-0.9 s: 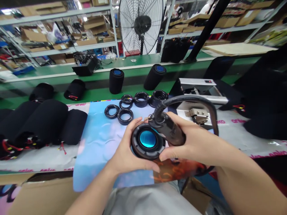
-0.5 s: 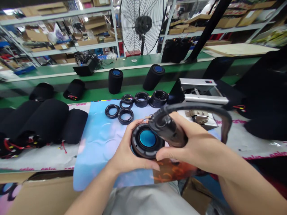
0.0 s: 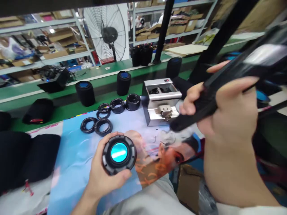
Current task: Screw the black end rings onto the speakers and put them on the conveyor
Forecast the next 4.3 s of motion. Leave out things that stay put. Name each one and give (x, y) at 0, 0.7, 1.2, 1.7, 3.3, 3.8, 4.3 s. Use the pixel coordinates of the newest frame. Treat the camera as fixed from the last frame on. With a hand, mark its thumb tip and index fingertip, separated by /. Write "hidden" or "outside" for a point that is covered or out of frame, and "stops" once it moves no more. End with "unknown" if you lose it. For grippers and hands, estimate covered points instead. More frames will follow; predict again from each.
black electric screwdriver: (229, 84) (200, 75) (213, 33) (170, 47) hidden hidden (241, 48)
black cylindrical speaker: (119, 155) (147, 133) stops
black plastic end ring: (119, 155) (149, 131) stops
left hand: (135, 168)/(118, 133) (163, 141)/(143, 116) (163, 144)/(144, 118) (165, 146)/(147, 119) (163, 149)/(142, 118) (163, 151)/(142, 118) (164, 149)/(142, 118)
right hand: (203, 88)/(197, 81) (205, 50)/(185, 79) unknown

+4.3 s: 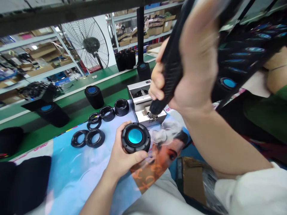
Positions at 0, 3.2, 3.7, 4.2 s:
black electric screwdriver: (174, 60) hidden hidden (101, 96)
black cylindrical speaker: (135, 139) hidden outside outside
black cylindrical speaker: (53, 115) (53, 115) outside (45, 179)

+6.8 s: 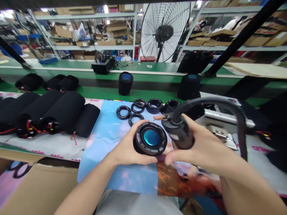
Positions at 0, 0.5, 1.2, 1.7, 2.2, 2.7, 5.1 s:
black electric screwdriver: (178, 130) (174, 131) (166, 132) (176, 128) (189, 126) (177, 132) hidden
black cylindrical speaker: (150, 140) (149, 141) (148, 142) (149, 139) (151, 139) (150, 141) (178, 146)
black plastic end ring: (151, 139) (150, 140) (150, 141) (150, 138) (154, 137) (151, 140) (188, 146)
left hand: (159, 165)/(150, 121) (159, 164)/(153, 122) (159, 165)/(151, 125) (161, 161)/(146, 119) (161, 162)/(149, 123) (162, 163)/(150, 123) (220, 174)/(204, 132)
right hand: (158, 155)/(157, 121) (160, 150)/(155, 125) (164, 151)/(154, 136) (160, 148)/(155, 122) (161, 148)/(162, 119) (157, 151)/(156, 124) unknown

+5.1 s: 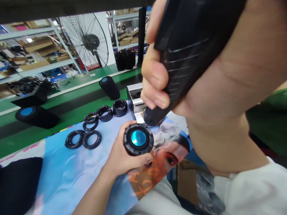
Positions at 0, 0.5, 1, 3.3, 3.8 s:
black electric screwdriver: (188, 51) (197, 50) (205, 50) (104, 101) (174, 61)

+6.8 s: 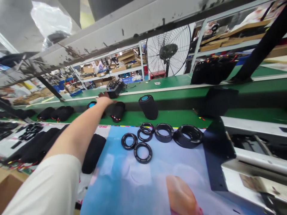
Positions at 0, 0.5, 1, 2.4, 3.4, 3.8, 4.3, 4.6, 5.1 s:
black electric screwdriver: hidden hidden hidden (144, 145) (185, 201) (186, 206) (186, 208) (179, 196) (167, 194)
black cylindrical speaker: (92, 106) (91, 100) (137, 179) (143, 207) (154, 195) (155, 196) (157, 200) (156, 198) (155, 203)
black plastic end ring: (143, 153) (143, 153) (143, 153) (140, 156) (152, 201) (152, 203) (153, 204) (153, 202) (152, 205)
left hand: (116, 101)/(111, 98) (103, 94)/(89, 92) (137, 206)/(138, 153) outside/(139, 178) outside/(151, 169) outside/(149, 172) outside/(149, 171) outside/(150, 171) outside/(151, 176)

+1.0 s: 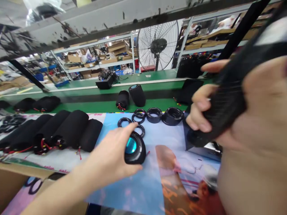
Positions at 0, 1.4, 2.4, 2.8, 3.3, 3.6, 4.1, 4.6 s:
black electric screwdriver: (233, 90) (139, 124) (170, 148) (171, 150) (171, 151) (166, 147) (158, 149) (158, 152)
black cylindrical speaker: (134, 148) (143, 165) (150, 155) (152, 155) (157, 156) (156, 155) (155, 158) (152, 158)
black plastic end ring: (139, 130) (135, 133) (147, 155) (147, 156) (148, 157) (148, 156) (148, 158) (147, 159)
left hand: (136, 161)/(136, 124) (148, 199)/(137, 143) (159, 187)/(146, 136) (158, 188)/(145, 137) (157, 199)/(145, 137) (159, 190)/(145, 136) (158, 189)/(146, 140) (158, 190)/(146, 139)
right hand: (226, 69)/(194, 78) (138, 138)/(137, 122) (157, 170)/(156, 148) (150, 172)/(154, 142) (146, 172)/(152, 141) (157, 169)/(151, 141) (160, 167)/(147, 137) (156, 170)/(150, 144)

